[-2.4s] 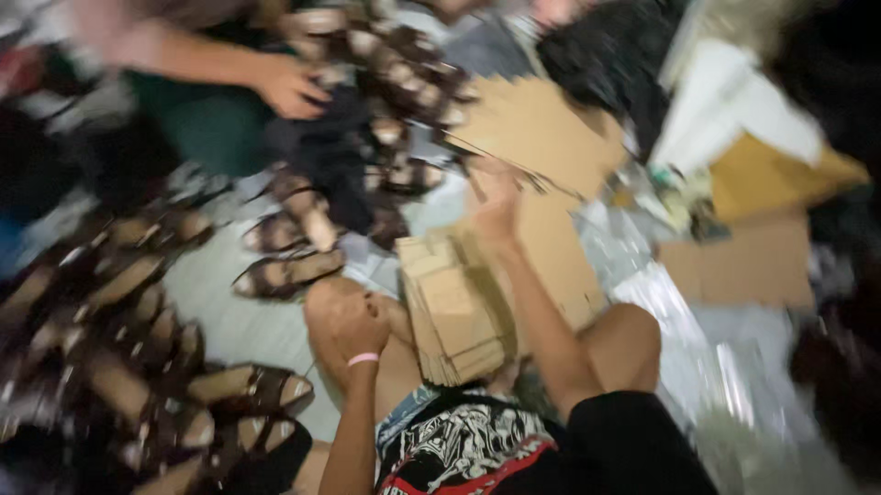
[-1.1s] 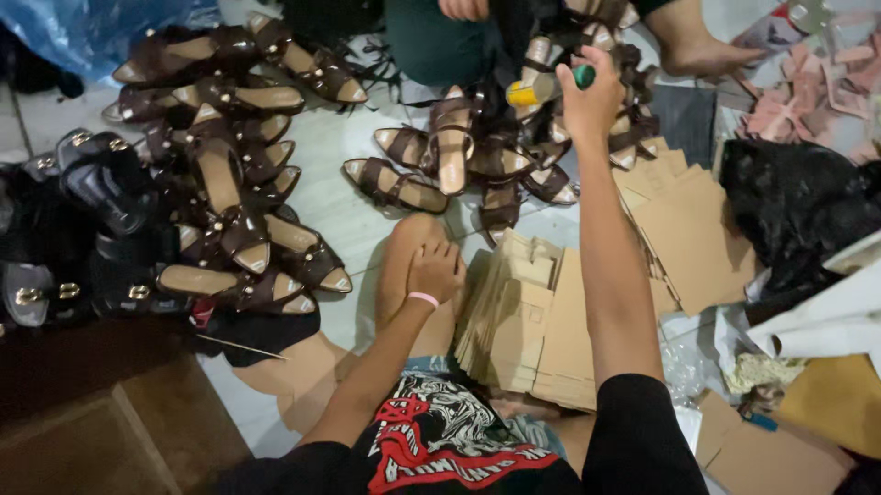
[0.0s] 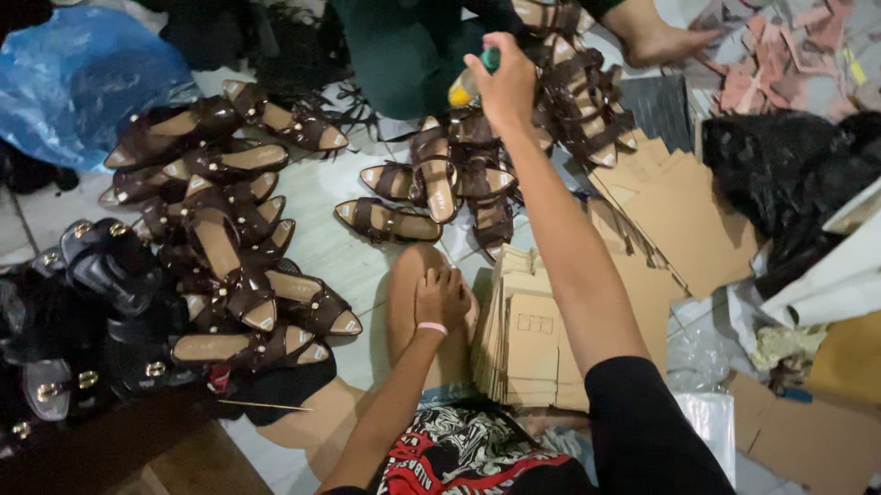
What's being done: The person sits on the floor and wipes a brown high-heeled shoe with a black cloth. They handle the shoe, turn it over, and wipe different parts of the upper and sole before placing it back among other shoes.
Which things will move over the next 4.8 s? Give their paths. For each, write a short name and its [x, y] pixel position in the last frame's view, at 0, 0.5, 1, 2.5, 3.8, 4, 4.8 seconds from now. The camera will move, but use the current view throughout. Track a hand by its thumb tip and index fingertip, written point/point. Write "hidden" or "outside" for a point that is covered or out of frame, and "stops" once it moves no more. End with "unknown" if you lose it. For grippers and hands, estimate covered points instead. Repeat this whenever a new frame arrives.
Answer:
clear plastic bottle with green cap: [472, 80] [477, 86] [412, 115] [356, 147] stops
thick stack of flat cardboard boxes: [551, 333] [551, 333] [551, 333] [551, 333] [599, 350] [593, 356] [677, 364]
left hand: [463, 285]/[455, 274] [465, 284]/[458, 276] [468, 286]/[459, 270] [465, 287]/[451, 264] [529, 343]/[537, 288] [527, 346]/[536, 304] [569, 336]/[574, 289]
right hand: [464, 53]/[487, 33] [471, 57]/[493, 40] [398, 95]/[415, 75] [574, 247]/[591, 237] [718, 359]/[668, 332] [725, 382]/[670, 349] [827, 408]/[763, 368]

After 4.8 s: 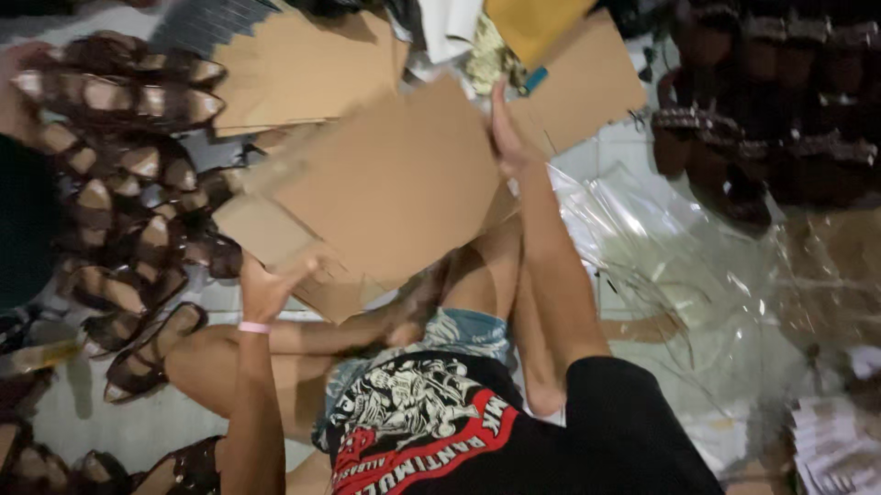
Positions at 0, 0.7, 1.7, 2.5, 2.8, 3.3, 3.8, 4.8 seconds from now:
thick stack of flat cardboard boxes: [374, 193] [611, 141] [573, 134] stops
thin stack of flat cardboard boxes: [306, 69] [306, 69] [319, 70] [355, 224] [365, 222] [381, 206] [412, 165] [600, 131]
left hand: [315, 263]/[280, 229] [541, 184]/[527, 183] [325, 295]/[326, 285] [284, 269]/[221, 252] [305, 265]/[237, 236] [291, 247]/[277, 259] [355, 255]/[350, 248] [332, 249]/[288, 244]
right hand: [496, 84]/[460, 102] [681, 117]/[696, 101] [339, 89]/[347, 68] [401, 229]/[404, 204] [399, 221]/[396, 167] [427, 212]/[436, 171] [393, 185]/[388, 121] [396, 246]/[394, 205]

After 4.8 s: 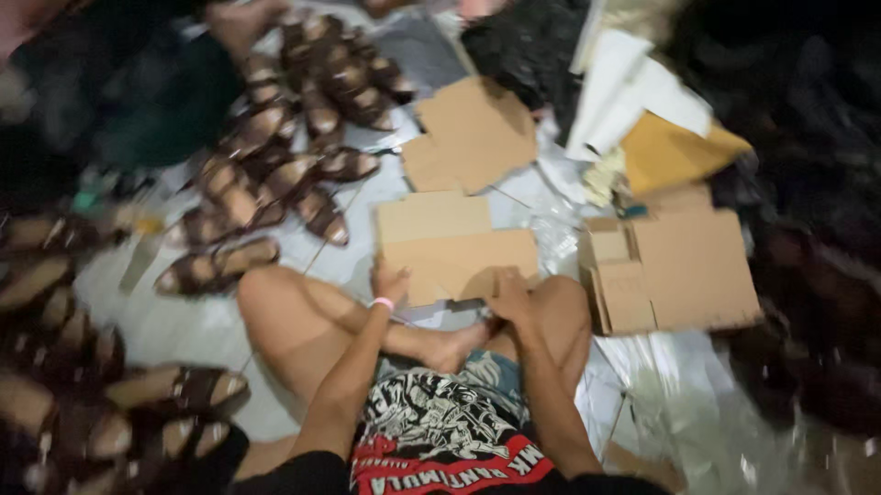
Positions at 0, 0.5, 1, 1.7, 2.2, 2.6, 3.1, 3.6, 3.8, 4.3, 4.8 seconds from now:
folding cardboard shoe box: [452, 250] [462, 258] [465, 258] [453, 257] [459, 259] [488, 283] [431, 243] [417, 257] [412, 254] [411, 239] [425, 237]
left hand: [416, 262]/[380, 240] [418, 270]/[395, 249] [423, 265]/[398, 243] [404, 294]/[405, 253] [398, 284]/[415, 279] [409, 333]/[413, 299] [425, 280]/[392, 256] [400, 272]/[386, 225] [406, 267]/[408, 242] [404, 255]/[395, 225] [412, 263]/[399, 253]
right hand: [472, 287]/[487, 253] [464, 296]/[479, 252] [464, 299]/[472, 258] [405, 346]/[409, 331] [392, 348]/[399, 316] [439, 297]/[427, 288] [490, 261]/[485, 247] [449, 243]/[466, 237] [447, 245]/[460, 235] [471, 261]/[467, 239] [478, 238]/[482, 237]

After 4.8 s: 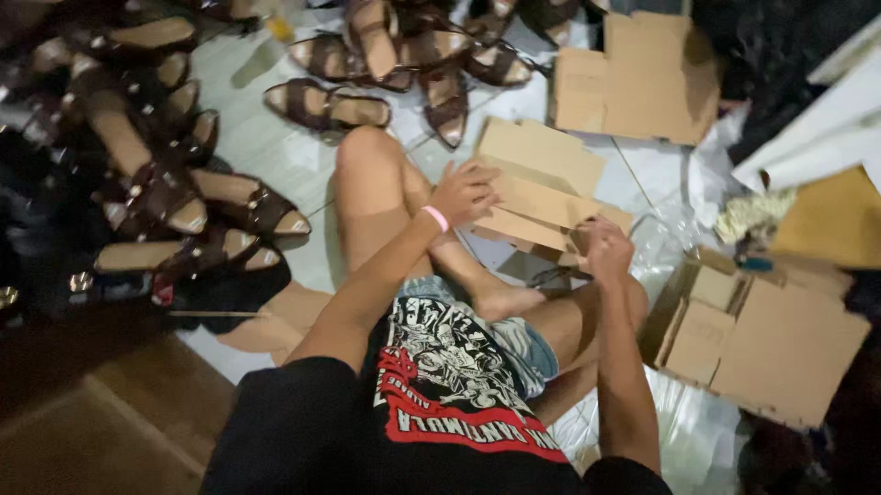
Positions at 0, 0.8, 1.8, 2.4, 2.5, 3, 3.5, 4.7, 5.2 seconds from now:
black cloth: [227, 298] [227, 298] [222, 296] [239, 299] [227, 300] [119, 360] [340, 306] [424, 264] [409, 252]
left hand: [505, 207]/[499, 191] [505, 146]/[512, 135] [271, 285]/[232, 275] [205, 300]/[206, 296] [200, 310]/[201, 304] [75, 371]/[78, 369] [396, 275]/[395, 261] [381, 270]/[361, 221] [441, 273]/[436, 224]
right hand: [582, 216]/[584, 217] [577, 263]/[623, 237] [525, 264]/[531, 252] [514, 243]/[523, 232] [525, 241]/[536, 227] [466, 248]/[473, 228] [439, 258]/[428, 251] [450, 295]/[456, 272] [457, 264]/[457, 247]

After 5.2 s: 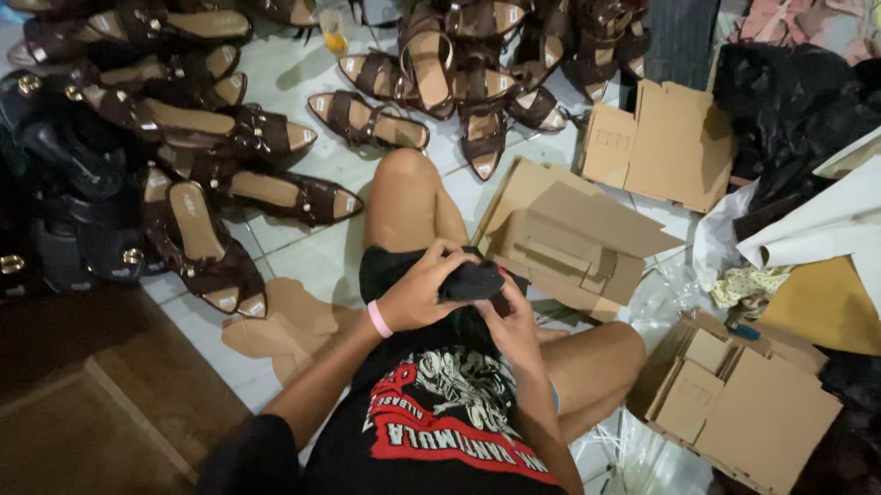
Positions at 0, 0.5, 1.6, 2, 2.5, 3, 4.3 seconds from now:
black cloth: [447, 282] [457, 298] [470, 294] [471, 283] [447, 244] [500, 275] [430, 205]
brown pointed shoe with straps: [482, 83] [482, 83] [482, 83] [482, 83] [482, 83] [466, 85] [402, 209]
left hand: [472, 306]/[474, 258] [456, 273]/[458, 254] [505, 265]/[508, 265] [453, 137]/[446, 122] [434, 115]/[430, 67] [439, 86]/[441, 51] [403, 217]/[380, 196]
right hand: [481, 296]/[482, 279] [512, 264]/[508, 263] [539, 304]/[546, 251] [540, 256]/[549, 248] [489, 219]/[496, 197] [603, 266]/[576, 242] [358, 59]/[369, 47]

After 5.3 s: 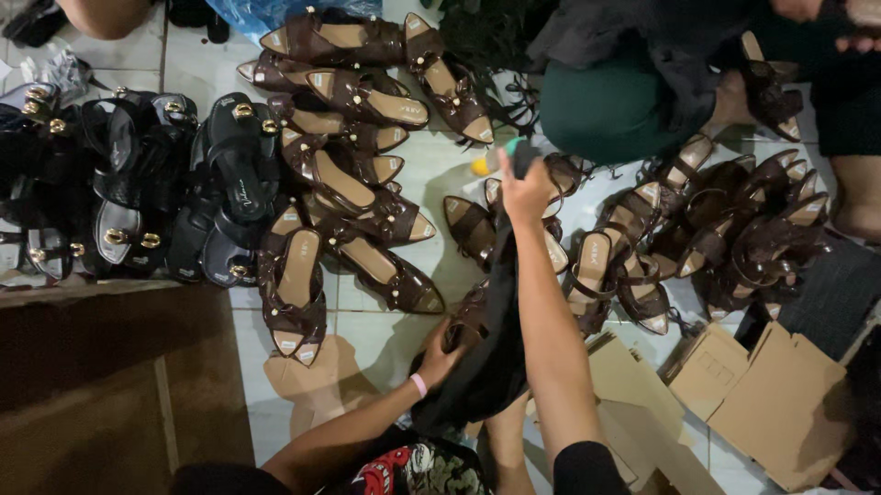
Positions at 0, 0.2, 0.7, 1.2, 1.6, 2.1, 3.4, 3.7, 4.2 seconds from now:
clear plastic bottle with green cap: [496, 157] [527, 154] [518, 159] [479, 170] [469, 177] stops
black cloth: [493, 323] [500, 330] [493, 344] [485, 347] [521, 379] outside outside outside outside
brown pointed shoe with straps: [471, 316] [471, 317] [467, 315] [456, 276] [524, 310] [581, 416] outside outside outside
left hand: [477, 336]/[454, 301] [477, 337]/[461, 302] [470, 336]/[462, 313] [439, 316]/[445, 296] [482, 365]/[484, 315] [543, 462]/[537, 359] [505, 458]/[613, 489] [493, 432]/[606, 460] [499, 462]/[616, 480]
right hand: [503, 141]/[527, 143] [581, 151]/[584, 154] [561, 152]/[570, 153] [496, 174]/[505, 158] [577, 331]/[583, 326] [531, 463]/[561, 475] outside outside outside

